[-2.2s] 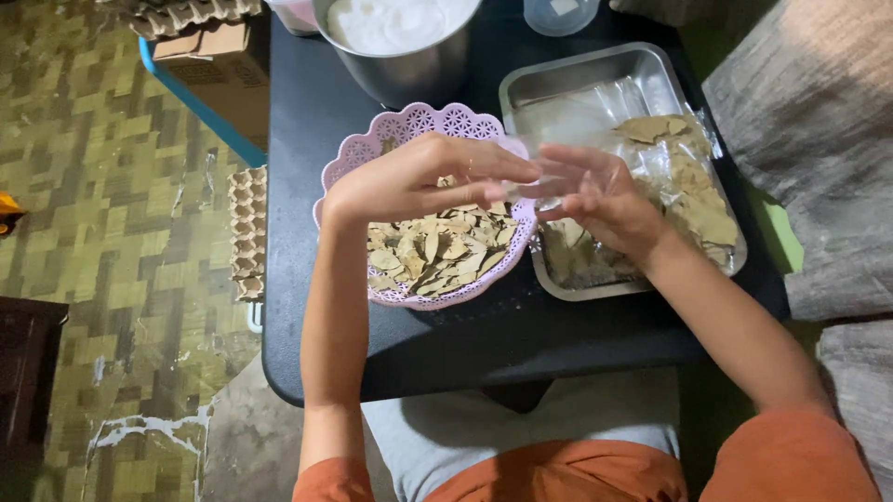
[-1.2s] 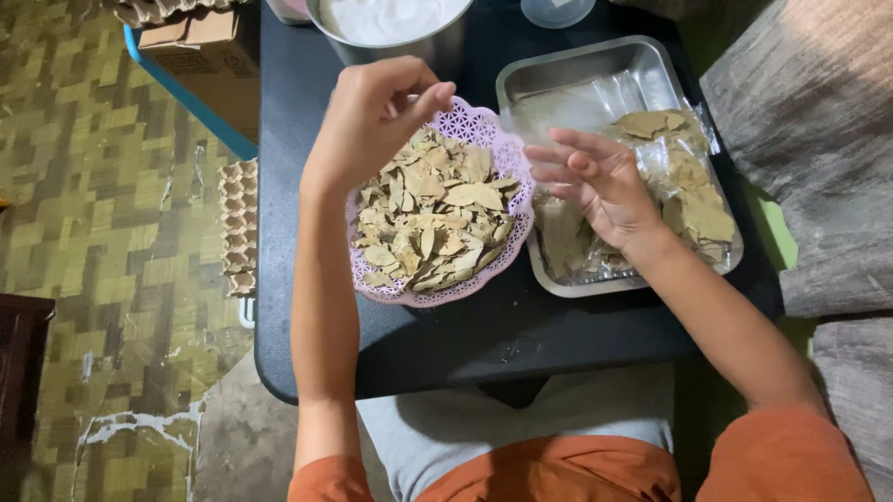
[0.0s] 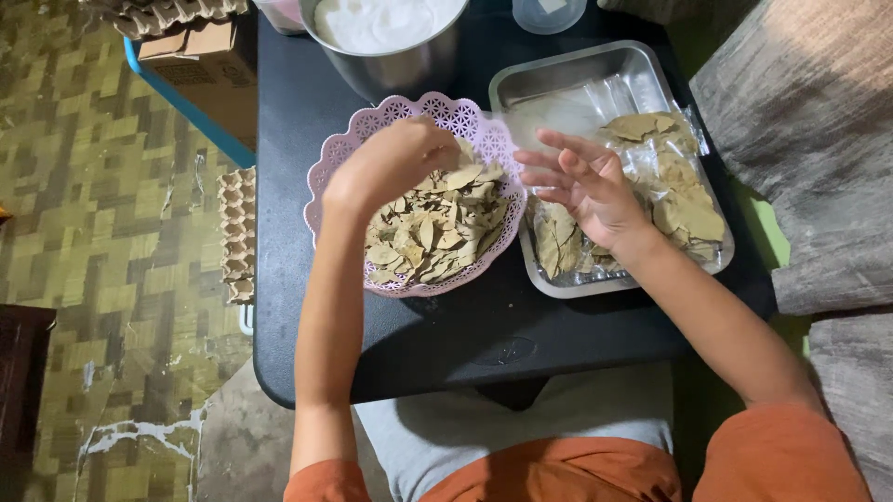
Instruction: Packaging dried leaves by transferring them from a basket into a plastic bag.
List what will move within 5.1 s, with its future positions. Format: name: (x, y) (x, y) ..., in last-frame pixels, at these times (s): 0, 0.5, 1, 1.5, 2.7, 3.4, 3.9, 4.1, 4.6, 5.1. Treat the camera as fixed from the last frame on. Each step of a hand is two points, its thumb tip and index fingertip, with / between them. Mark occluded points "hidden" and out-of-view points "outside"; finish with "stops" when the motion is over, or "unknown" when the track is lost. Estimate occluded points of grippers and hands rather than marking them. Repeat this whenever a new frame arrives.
clear plastic bag: (537, 159) (534, 163) (537, 160) (543, 163) (540, 161) (539, 162) (543, 157) (545, 156) (548, 168) (557, 170)
small dried bay leaf: hidden (460, 138) (515, 173) (550, 184) (556, 185) (556, 184) (561, 178) (564, 178) (552, 196) (557, 200)
long dried bay leaf: hidden hidden hidden hidden hidden hidden (454, 144) (456, 111) (533, 154) (574, 173)
left hand: (454, 164)/(459, 161) (444, 138)/(445, 132) (474, 136)/(493, 129) (505, 161)/(537, 122) (434, 113)/(420, 130) (422, 216)/(432, 213) (431, 148)/(432, 138) (422, 123)/(415, 110) (502, 169)/(498, 157) (538, 180)/(550, 166)
right hand: (565, 154)/(543, 134) (558, 172)/(543, 137) (560, 167)/(550, 135) (561, 168)/(552, 132) (558, 173)/(547, 138) (557, 166)/(547, 136) (565, 152)/(556, 126) (567, 156)/(560, 132) (554, 185)/(538, 146) (550, 182)/(546, 154)

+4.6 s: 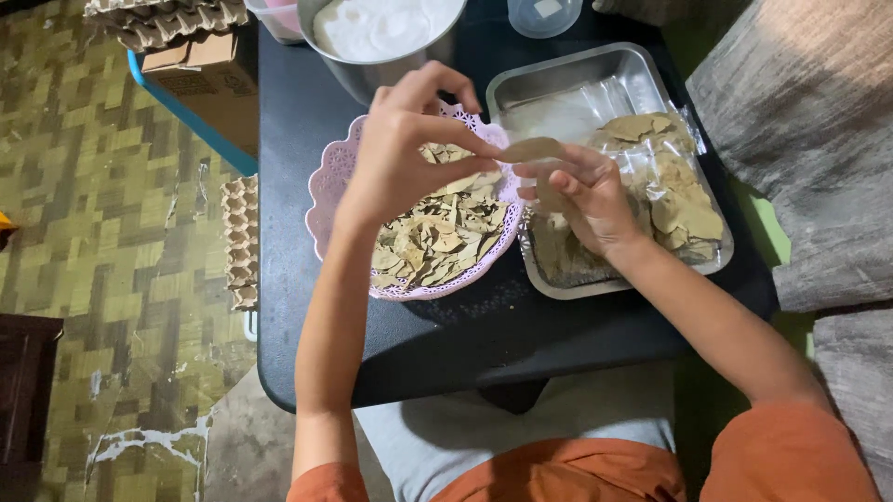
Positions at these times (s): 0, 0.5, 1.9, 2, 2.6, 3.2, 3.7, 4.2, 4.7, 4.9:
long dried bay leaf: (530, 151) (572, 168) (590, 165) stops
pointed dried bay leaf: hidden hidden hidden hidden hidden hidden hidden hidden (459, 122) (499, 163)
left hand: (500, 166)/(496, 154) (536, 176)/(548, 162) (542, 199)/(537, 189) (544, 200)/(542, 192) (490, 136)/(485, 153) (430, 197)/(431, 176) (463, 205)/(471, 190) (455, 158)/(468, 137) (440, 109)/(458, 98) (487, 152)/(485, 138)
right hand: (553, 181)/(537, 144) (549, 179)/(544, 151) (559, 162)/(550, 140) (557, 164)/(548, 145) (558, 164)/(548, 140) (561, 159)/(549, 136) (560, 159)/(546, 135) (560, 156)/(546, 133) (562, 166)/(549, 133) (559, 167)/(547, 134)

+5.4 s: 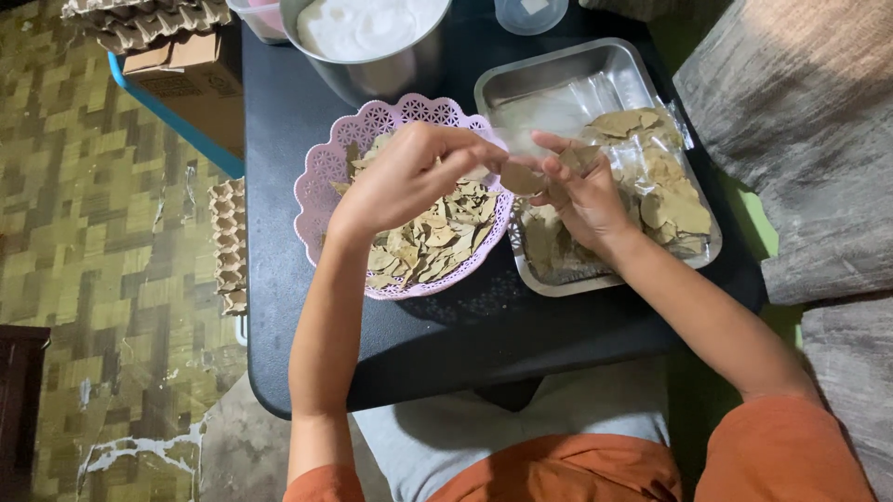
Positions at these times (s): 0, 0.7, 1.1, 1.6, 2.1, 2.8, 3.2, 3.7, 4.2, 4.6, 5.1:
left hand: (481, 152)/(500, 168) (514, 182)/(524, 172) (503, 176)/(513, 177) (490, 165)/(499, 169) (417, 163)/(416, 151) (465, 259)/(490, 178) (466, 251)/(477, 189) (463, 233)/(462, 185) (474, 195)/(474, 181) (473, 214)/(476, 188) (469, 219)/(463, 199)

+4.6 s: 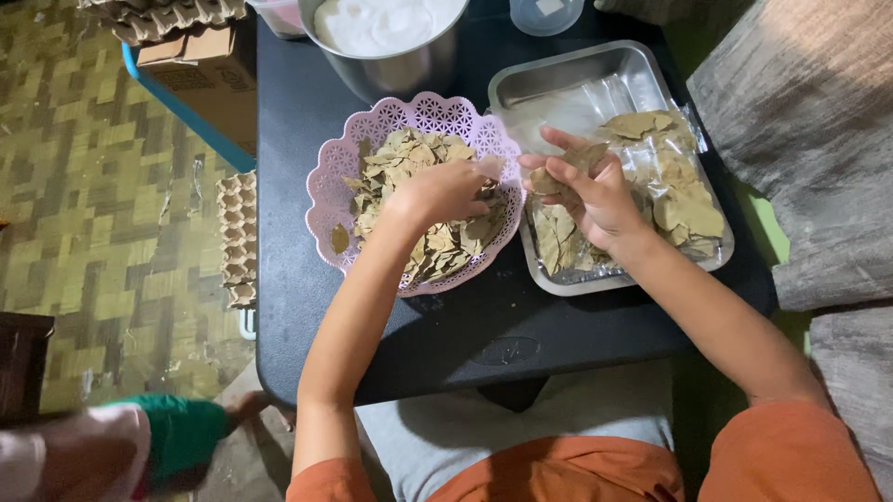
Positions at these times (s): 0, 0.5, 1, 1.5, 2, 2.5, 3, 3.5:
clear plastic bag: (546, 162) (546, 162) (547, 163) (548, 162) (547, 163) (531, 190) (514, 194) (512, 193)
pink lace-pattern basket of dried leaves: (416, 195) (416, 195) (416, 195) (424, 220) (425, 230) stops
long dried bay leaf: (586, 158) (587, 158) (586, 159) (587, 158) (586, 157) (565, 172) (556, 178) (554, 177)
pointed dried bay leaf: (548, 183) (549, 183) (549, 184) (551, 183) (550, 183) (529, 199) (524, 204) (520, 203)
left hand: (484, 212)/(488, 186) (479, 217)/(474, 198) (513, 236)/(499, 233) (515, 276)/(513, 276) (415, 171)/(420, 158) (448, 200)/(437, 208) (420, 205)/(430, 199) (410, 209)/(429, 187)
right hand: (552, 164)/(546, 132) (551, 164)/(545, 132) (551, 163)/(546, 134) (552, 165)/(547, 132) (552, 165)/(546, 133) (530, 180)/(520, 156) (518, 191)/(511, 167) (516, 193)/(507, 169)

